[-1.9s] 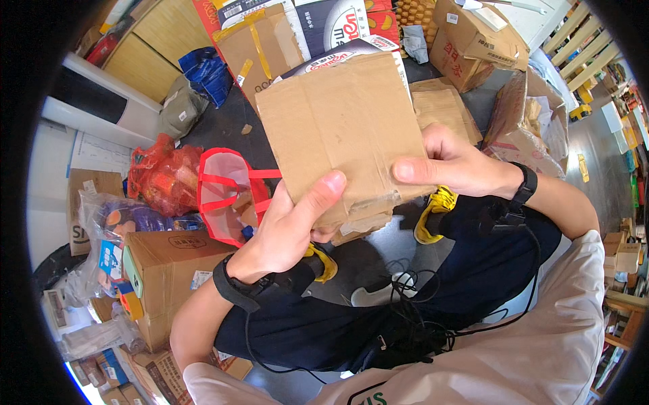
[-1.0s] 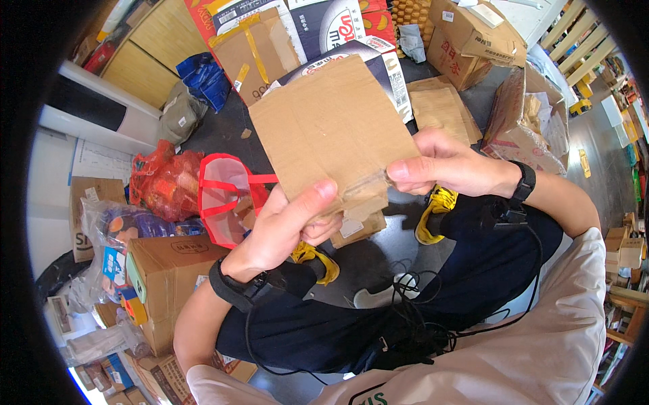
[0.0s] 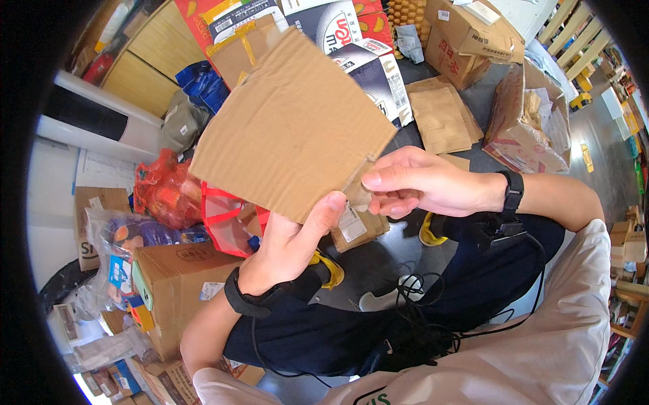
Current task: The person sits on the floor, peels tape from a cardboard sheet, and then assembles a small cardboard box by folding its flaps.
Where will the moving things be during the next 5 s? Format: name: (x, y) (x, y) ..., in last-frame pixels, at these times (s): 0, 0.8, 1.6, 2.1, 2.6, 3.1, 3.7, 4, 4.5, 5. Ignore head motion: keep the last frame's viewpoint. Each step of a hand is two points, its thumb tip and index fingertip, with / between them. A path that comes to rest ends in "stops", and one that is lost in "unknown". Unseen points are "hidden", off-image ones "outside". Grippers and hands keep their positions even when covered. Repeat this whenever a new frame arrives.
brown cardboard sheet with taped tab: (292, 132) (310, 139) (299, 147) (310, 164) (340, 181) (343, 176) (330, 164) (339, 160) (344, 157) (281, 157)
left hand: (330, 199)/(340, 189) (348, 202)/(357, 208) (348, 218)/(356, 199) (343, 215)/(350, 198) (348, 216)/(349, 208) (351, 212)/(349, 212) (349, 209)/(346, 208) (342, 206)/(335, 209) (342, 203)/(334, 207) (327, 203)/(328, 189)
right hand: (372, 186)/(359, 205) (366, 173)/(373, 207) (370, 182)/(387, 217) (364, 206)/(374, 222) (358, 211)/(347, 219) (362, 205)/(361, 225) (359, 194)/(365, 217) (363, 188)/(359, 199) (360, 193)/(359, 199) (356, 193)/(358, 200)

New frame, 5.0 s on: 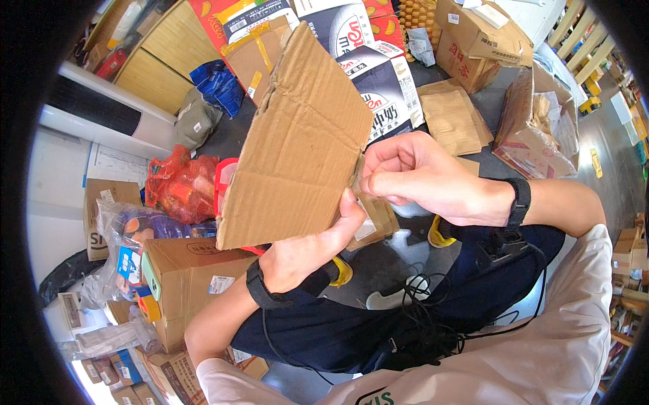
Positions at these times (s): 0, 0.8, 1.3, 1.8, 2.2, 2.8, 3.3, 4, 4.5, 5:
brown cardboard sheet with taped tab: (296, 150) (282, 141) (285, 135) (377, 128) (362, 174) (361, 179) (366, 184) (374, 172) (381, 166) (375, 154)
left hand: (339, 196)/(341, 182) (340, 196)/(340, 183) (329, 194)/(330, 203) (366, 228)/(340, 249) (368, 211)/(350, 203) (360, 208)/(360, 208) (355, 204)/(359, 206) (366, 222)/(347, 223) (357, 244)/(340, 240) (352, 240)/(353, 237)
right hand: (367, 185)/(368, 193) (369, 190)/(373, 200) (366, 188)/(366, 197) (386, 126)/(391, 145) (377, 207)/(396, 200) (382, 209)/(391, 208) (384, 205)/(399, 209) (398, 234)/(405, 223) (408, 189)/(403, 173) (440, 132)/(436, 159)

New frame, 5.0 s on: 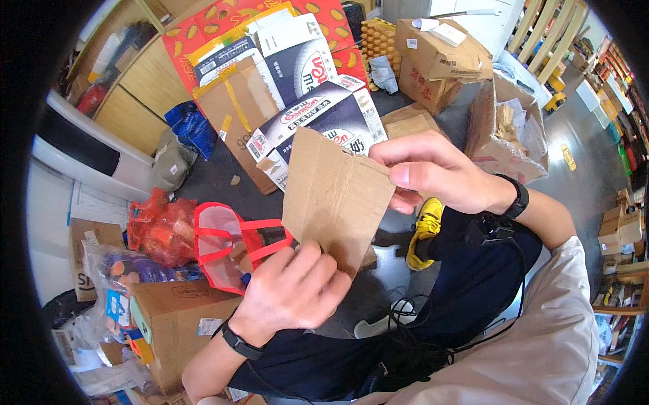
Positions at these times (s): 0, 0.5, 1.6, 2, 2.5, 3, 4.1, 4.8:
brown cardboard sheet with taped tab: (335, 197) (350, 222) (349, 212) (360, 220) (330, 234) (302, 205) (307, 236) (320, 221)
left hand: (325, 277)/(325, 274) (368, 288)/(347, 251) (328, 231)/(315, 225) (329, 251)/(322, 251) (317, 249)/(310, 244) (276, 220)/(270, 217) (280, 207)/(295, 191) (303, 218)/(285, 184)
right hand: (389, 173)/(390, 196) (356, 198)/(373, 217) (364, 214)/(358, 180) (352, 237)/(349, 224) (357, 213)/(357, 200) (356, 200)/(358, 183) (343, 255)/(349, 235) (358, 196)/(363, 202)

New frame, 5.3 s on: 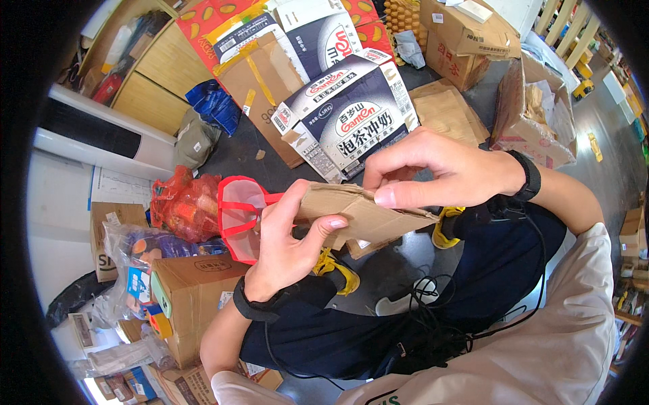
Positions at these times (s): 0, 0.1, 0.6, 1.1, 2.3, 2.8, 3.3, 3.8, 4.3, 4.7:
brown cardboard sheet with taped tab: (360, 216) (361, 217) (362, 222) (386, 235) (376, 225) (357, 213) (346, 211) (330, 179) (307, 155) (295, 141)
left hand: (344, 216)/(330, 190) (341, 219)/(325, 194) (343, 228)/(340, 218) (358, 242)/(362, 224) (359, 215)/(341, 213) (349, 216)/(344, 201) (318, 185)/(320, 178) (303, 161)/(315, 165) (282, 157)/(304, 152) (294, 172)/(306, 184)
right hand: (382, 202)/(387, 205) (383, 203)/(385, 207) (397, 232)/(387, 213) (384, 237)/(367, 208) (364, 181)/(378, 175) (375, 209)/(405, 193) (353, 189)/(389, 185) (337, 163)/(341, 161) (336, 169)/(344, 186) (333, 160)/(357, 179)

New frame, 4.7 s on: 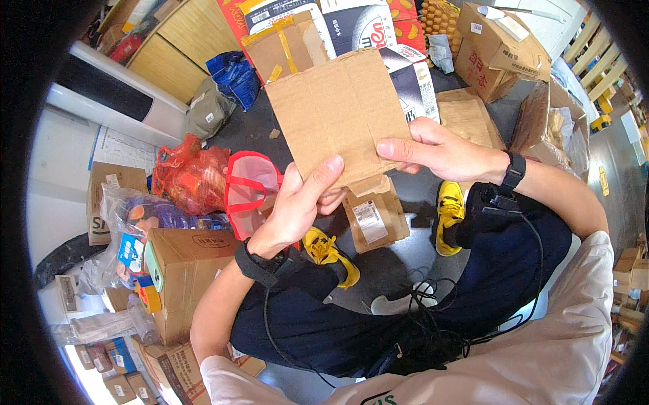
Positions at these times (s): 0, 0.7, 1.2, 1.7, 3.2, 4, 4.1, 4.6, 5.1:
brown cardboard sheet with taped tab: (340, 122) (361, 119) (382, 173) (388, 213) (385, 250) (388, 249) (387, 250) (380, 249) (379, 251)
left hand: (334, 154)/(342, 169) (305, 144)/(292, 118) (334, 156)/(324, 156) (373, 179)/(366, 176) (385, 192)/(380, 197) (390, 204)/(384, 209) (389, 207)/(386, 209) (385, 210)/(385, 206) (384, 211)/(385, 201)
right hand: (382, 149)/(398, 173) (390, 128)/(418, 151) (428, 129)/(430, 148) (401, 168)/(396, 159) (417, 193)/(423, 183) (413, 178)/(411, 168) (414, 188)/(412, 177) (416, 205)/(422, 190) (422, 208)/(430, 196)

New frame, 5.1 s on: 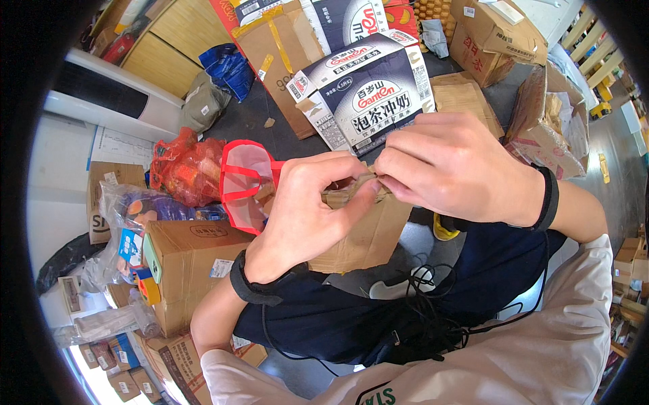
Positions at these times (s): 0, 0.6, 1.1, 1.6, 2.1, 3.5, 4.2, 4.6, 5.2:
brown cardboard sheet with taped tab: (363, 228) (364, 214) (362, 203) (360, 162) (347, 146) (361, 198) stops
flat cardboard piece with white label: hidden hidden (467, 174) (467, 174) (467, 174) (467, 174) (467, 174) (479, 174) (437, 8)
left hand: (368, 187)/(368, 178) (368, 184)/(371, 174) (353, 165)/(348, 164) (300, 116)/(322, 122) (311, 124)/(322, 121) (357, 203)/(340, 194) (322, 172)/(321, 162) (339, 146)/(339, 144) (344, 160)/(324, 103)
right hand: (406, 183)/(413, 169) (397, 177)/(407, 167) (409, 130)/(412, 129) (401, 140)/(396, 136) (375, 139)/(369, 136) (465, 99)/(464, 104) (477, 167)/(485, 149) (487, 171)/(488, 162) (481, 11)/(470, 6)

